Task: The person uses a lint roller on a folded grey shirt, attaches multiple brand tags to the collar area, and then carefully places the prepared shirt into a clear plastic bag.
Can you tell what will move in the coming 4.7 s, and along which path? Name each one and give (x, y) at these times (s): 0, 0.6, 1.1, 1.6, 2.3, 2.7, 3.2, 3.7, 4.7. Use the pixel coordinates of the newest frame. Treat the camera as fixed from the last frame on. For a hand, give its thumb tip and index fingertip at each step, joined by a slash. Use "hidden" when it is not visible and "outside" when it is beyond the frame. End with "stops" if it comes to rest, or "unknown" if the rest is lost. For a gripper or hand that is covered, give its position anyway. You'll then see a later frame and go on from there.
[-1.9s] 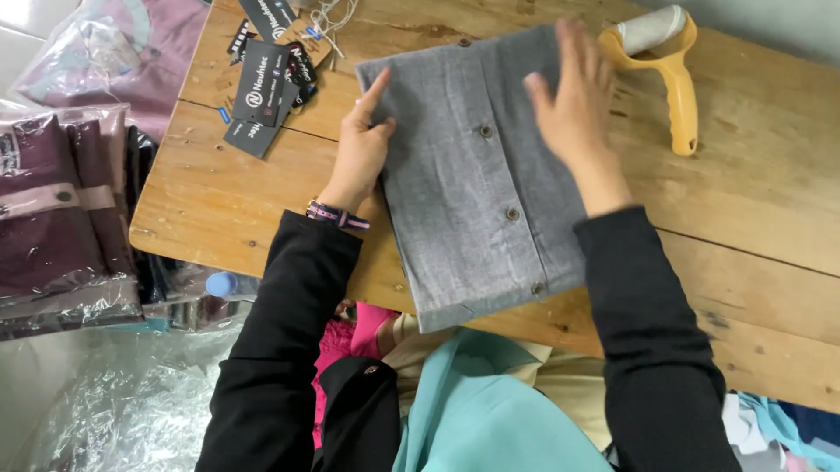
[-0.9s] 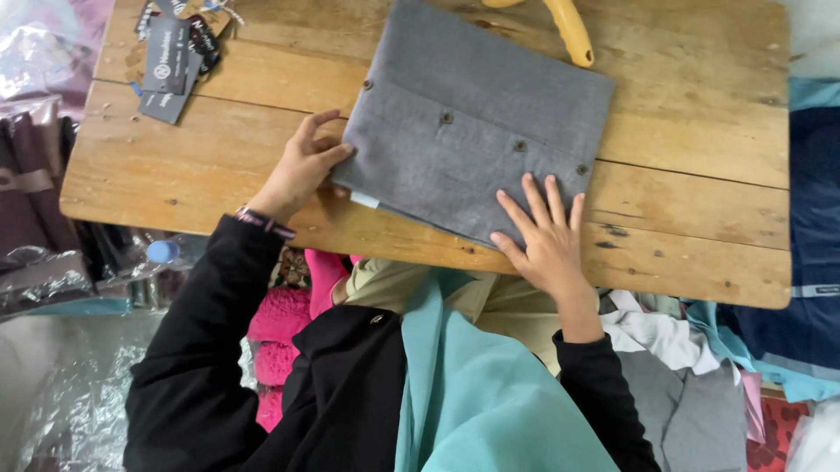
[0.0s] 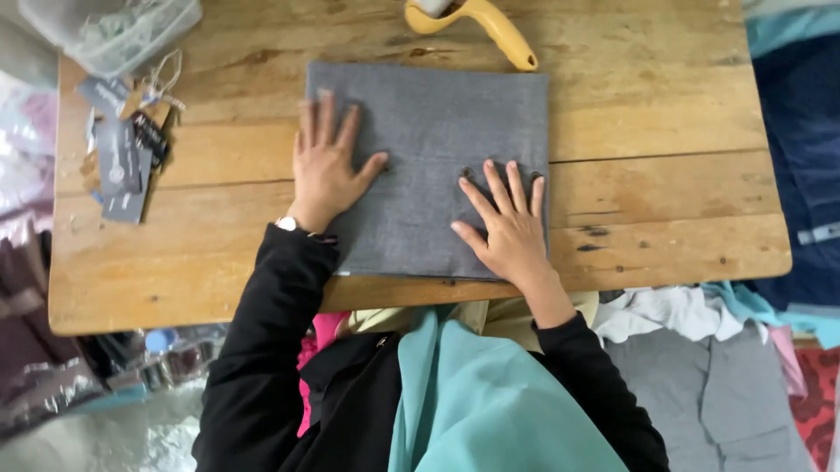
folded grey shirt with white collar: (430, 170) (422, 168) (419, 168) (391, 171) (390, 174) (403, 175) (428, 162) (427, 169) (426, 168)
yellow lint roller: (475, 10) (475, 10) (475, 10) (464, 8) (308, 244) (538, 216) (350, 84) (637, 140) (707, 227)
left hand: (384, 156)/(355, 107) (311, 133)/(302, 99) (313, 187)/(282, 162) (300, 255)/(281, 235) (232, 291)/(181, 271) (306, 160)/(273, 97) (346, 152)/(262, 79) (397, 157)/(385, 106) (436, 106)/(435, 71)
right hand: (456, 225)/(461, 181) (461, 221)/(466, 183) (513, 216)/(511, 178) (476, 17)/outside (344, 250)/(323, 230) (562, 246)/(569, 211) (364, 105)/(361, 70) (633, 165)/(655, 145) (662, 223)/(692, 198)

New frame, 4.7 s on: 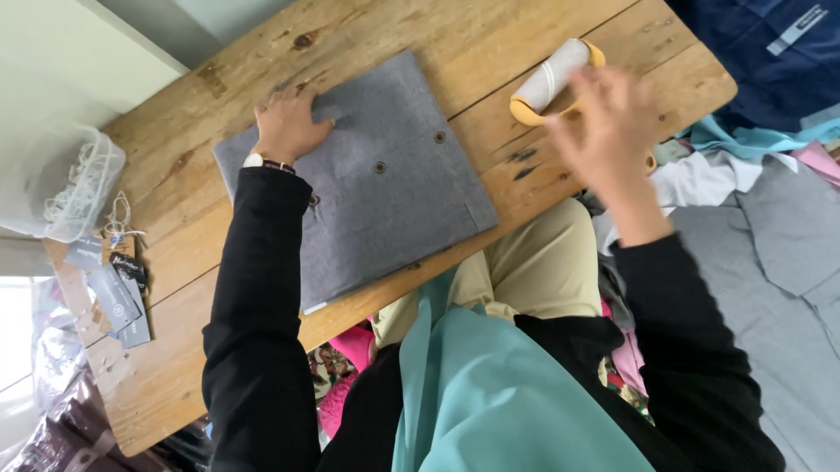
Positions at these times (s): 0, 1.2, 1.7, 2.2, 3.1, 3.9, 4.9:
folded grey shirt with white collar: (361, 177) (322, 124) (333, 159) (314, 149) (328, 150) (343, 154) (349, 211)
yellow lint roller: (575, 94) (555, 102) (561, 116) (313, 159) (295, 235) (317, 52) (497, 88)
left hand: (332, 121)/(317, 93) (225, 199)/(223, 188) (347, 281)/(336, 277) (335, 282)/(331, 278) (320, 299)/(248, 298) (451, 238)/(440, 186) (408, 300)/(403, 270)
right hand: (550, 113)/(568, 75) (432, 179)/(416, 173) (576, 122)/(589, 110) (345, 169)/(344, 148) (324, 245)/(315, 226) (337, 56)/(344, 39) (506, 95)/(517, 75)

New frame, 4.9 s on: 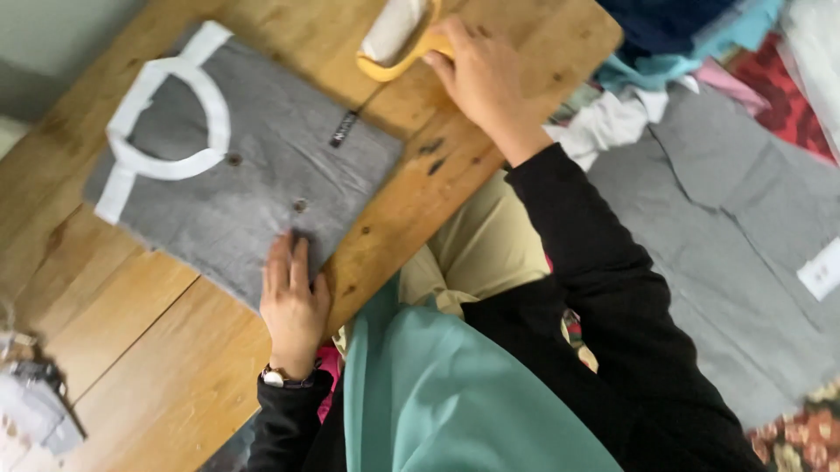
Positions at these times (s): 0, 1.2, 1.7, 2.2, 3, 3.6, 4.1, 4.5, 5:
folded grey shirt with white collar: (243, 170) hidden (277, 150) (274, 155) (271, 154) (268, 167) (254, 155) (241, 142) (190, 109)
yellow lint roller: (413, 46) hidden hidden hidden hidden hidden hidden hidden outside
clear plastic bag with handle slot: outside outside outside outside outside outside (153, 469) (159, 329) (169, 106)
left hand: (310, 273)/(303, 241) outside outside outside outside outside unknown

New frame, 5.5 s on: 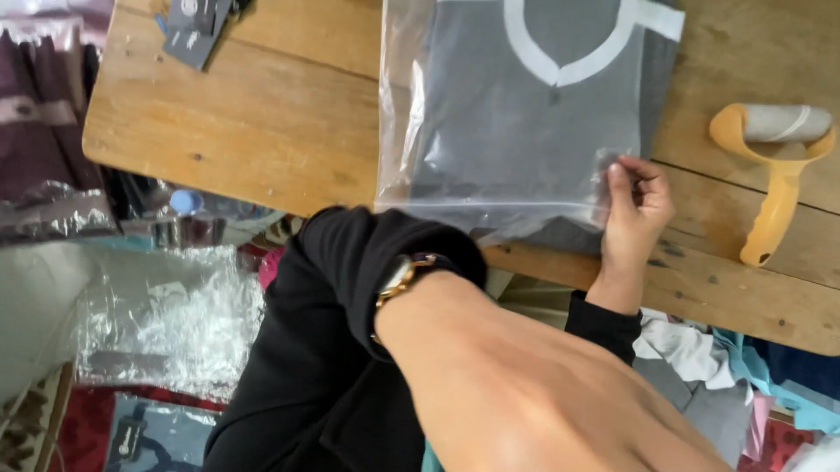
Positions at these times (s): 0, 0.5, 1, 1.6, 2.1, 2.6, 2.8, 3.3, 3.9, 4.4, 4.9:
folded grey shirt with white collar: (545, 111) (545, 111) (536, 114) (614, 101) (606, 95) (598, 90) (544, 106) (545, 73) (538, 96) (535, 77) (547, 73)
clear plastic bag with handle slot: (505, 111) (500, 85) (486, 102) (473, 111) (497, 99) (476, 229) (515, 126) stops
left hand: (625, 412)/(639, 412) (606, 331)/(609, 322) (491, 171)/(506, 95) (485, 165)/(496, 87) (503, 155)/(523, 76) outside outside outside outside outside (523, 61)/outside
right hand: (612, 167)/(621, 160) (596, 191)/(601, 174) (627, 54)/(680, 22) (678, 16)/(703, 19) unknown

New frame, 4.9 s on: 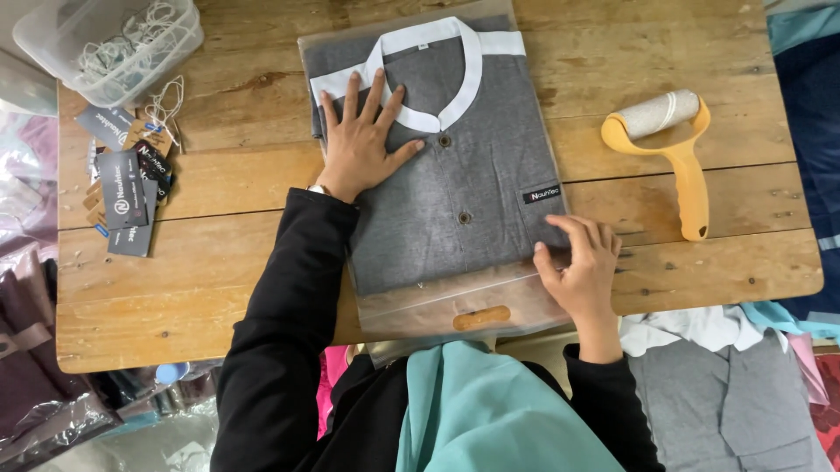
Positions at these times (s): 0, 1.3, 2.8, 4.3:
left hand: (422, 144)/(402, 86) (376, 106)/(329, 65) (342, 92)/(308, 55) (320, 67)/(309, 30)
right hand: (545, 242)/(550, 224) (551, 233)/(569, 218) (497, 64)/(516, 18) (514, 42)/(516, 40)

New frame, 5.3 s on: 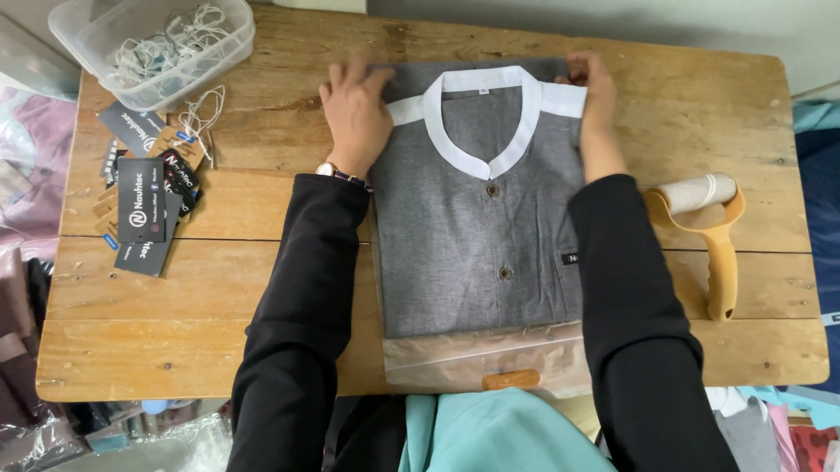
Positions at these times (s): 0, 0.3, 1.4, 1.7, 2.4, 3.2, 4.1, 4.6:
folded grey shirt with white collar: (479, 203) (483, 200) (485, 188) (501, 202) (492, 221) (486, 212) (495, 206) (494, 210)
left hand: (367, 104)/(390, 75) (408, 121)/(383, 101) (429, 205)/(403, 135) (428, 321)/(395, 272) (404, 342)/(413, 342) (481, 183)/(446, 125) (532, 273)/(528, 206) (482, 367)/(497, 304)
right hand: (565, 79)/(567, 59) (578, 97)/(573, 88) (504, 315)/(515, 245) (591, 309)/(622, 277) (589, 306)/(596, 305) (509, 317)/(521, 264) (514, 332)/(532, 274) (492, 319)/(503, 245)

